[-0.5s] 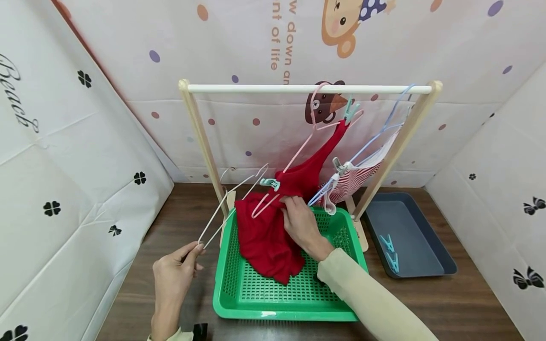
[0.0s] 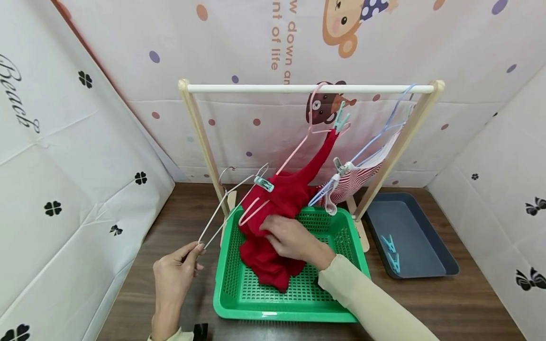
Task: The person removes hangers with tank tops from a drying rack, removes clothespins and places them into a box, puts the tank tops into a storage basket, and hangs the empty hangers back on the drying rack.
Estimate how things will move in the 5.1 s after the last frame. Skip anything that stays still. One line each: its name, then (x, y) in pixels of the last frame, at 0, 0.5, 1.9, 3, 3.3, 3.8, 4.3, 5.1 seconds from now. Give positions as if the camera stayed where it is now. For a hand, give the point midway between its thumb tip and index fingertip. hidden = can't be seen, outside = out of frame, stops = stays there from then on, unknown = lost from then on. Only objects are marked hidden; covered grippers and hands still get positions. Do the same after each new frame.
red tank top: (270, 250) (276, 266) (279, 265) stops
right hand: (264, 235) (275, 277) (276, 247) (268, 232) (272, 214) (273, 225) (274, 212) (277, 209)

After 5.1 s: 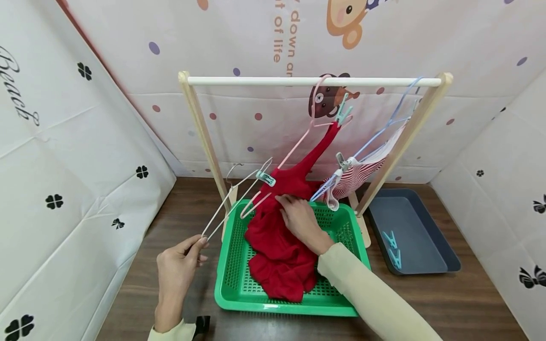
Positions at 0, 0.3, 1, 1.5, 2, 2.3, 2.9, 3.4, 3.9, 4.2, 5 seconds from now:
white wire hanger: (235, 190) (235, 191) (235, 190) (235, 190) (234, 191) (228, 191) (227, 186) (224, 181) (218, 171) (211, 167) (203, 147)
left hand: (203, 240) (203, 240) (203, 240) (203, 240) (203, 240) (198, 239) (194, 237) (192, 231) (185, 225) (177, 223) (164, 205)
right hand: (278, 205) (285, 198) (282, 247) (273, 210) (284, 209) (291, 210) (294, 215) (302, 220) (329, 225) (351, 224) (363, 247)

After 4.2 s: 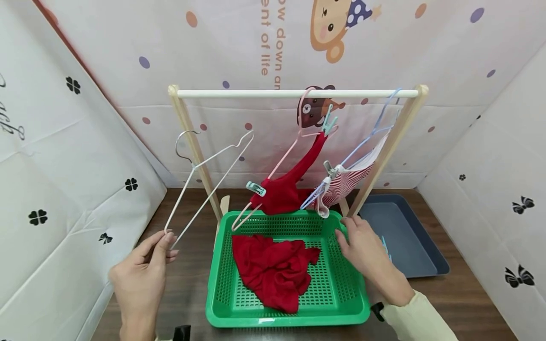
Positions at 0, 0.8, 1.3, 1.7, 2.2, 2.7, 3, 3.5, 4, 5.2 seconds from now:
white wire hanger: (201, 176) (193, 157) (191, 145) (190, 136) (199, 151) (198, 154) (195, 158) stops
mint green clothespin: (256, 189) (256, 189) (256, 189) (256, 189) (256, 189) (256, 189) (256, 189) (256, 189) (257, 189) (244, 180)
left hand: (167, 234) (154, 216) (148, 203) (142, 191) (156, 198) (140, 182) (192, 192) (241, 203) (253, 206) (241, 196)
right hand: (341, 230) (354, 252) (354, 252) (353, 252) stops

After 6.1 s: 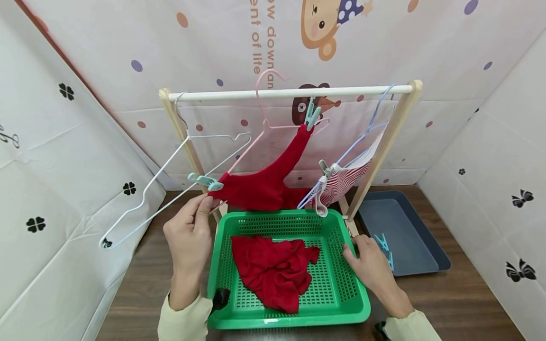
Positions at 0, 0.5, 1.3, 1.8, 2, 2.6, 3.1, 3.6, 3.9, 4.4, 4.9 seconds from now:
pink hanger: (260, 145) (256, 151) (249, 149) (244, 161) (244, 171) (241, 190) (238, 203) (230, 208) (224, 210) (243, 213) (265, 212)
red tank top: (265, 188) (262, 191) (258, 191) (256, 200) (258, 204) (259, 212) (258, 218) (254, 220) (252, 220) (256, 223) (265, 224)
mint green clothespin: (311, 116) (307, 122) (303, 119) (302, 133) (299, 144) (291, 170) (287, 186) (280, 191) (276, 194) (297, 206) (317, 211)
mint green clothespin: (206, 182) (201, 189) (188, 189) (185, 200) (185, 204) (185, 217) (184, 225) (175, 229) (171, 230) (186, 226) (207, 220)
left hand: (213, 197) (209, 204) (196, 203) (193, 214) (192, 219) (189, 232) (187, 240) (179, 245) (175, 243) (188, 239) (207, 233)

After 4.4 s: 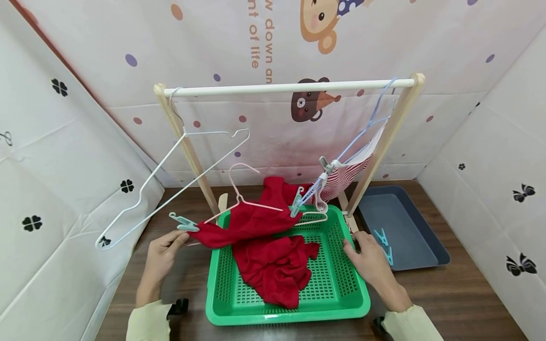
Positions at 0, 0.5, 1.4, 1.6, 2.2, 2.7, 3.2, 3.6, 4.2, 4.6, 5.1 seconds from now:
pink hanger: (242, 210) (264, 209) (278, 209) (280, 209) (287, 214) stops
red tank top: (255, 220) (264, 221) (271, 220) stops
mint green clothespin: (297, 203) (317, 207) (328, 210) (330, 209) (337, 216) stops
mint green clothespin: (185, 224) (206, 217) (219, 218) (220, 217) (225, 221) (226, 222) stops
left hand: (187, 237) (207, 231) (219, 231) (221, 229) (226, 232) (227, 232) (227, 232) (224, 233) (221, 232) (228, 234) (229, 235)
right hand: (350, 244) (350, 244) (353, 232) (354, 220) (346, 211) (342, 220) stops

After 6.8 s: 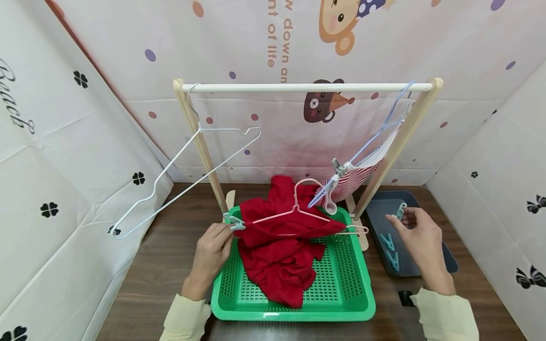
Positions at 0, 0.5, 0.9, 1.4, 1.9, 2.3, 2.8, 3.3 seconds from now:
mint green clothespin: (401, 211) (407, 224) (409, 238) (408, 245) (412, 248) (409, 251) (410, 255) (410, 262)
right hand: (402, 217) (409, 230) (413, 248) (410, 259) (414, 262) (414, 265) (377, 231) (298, 236)

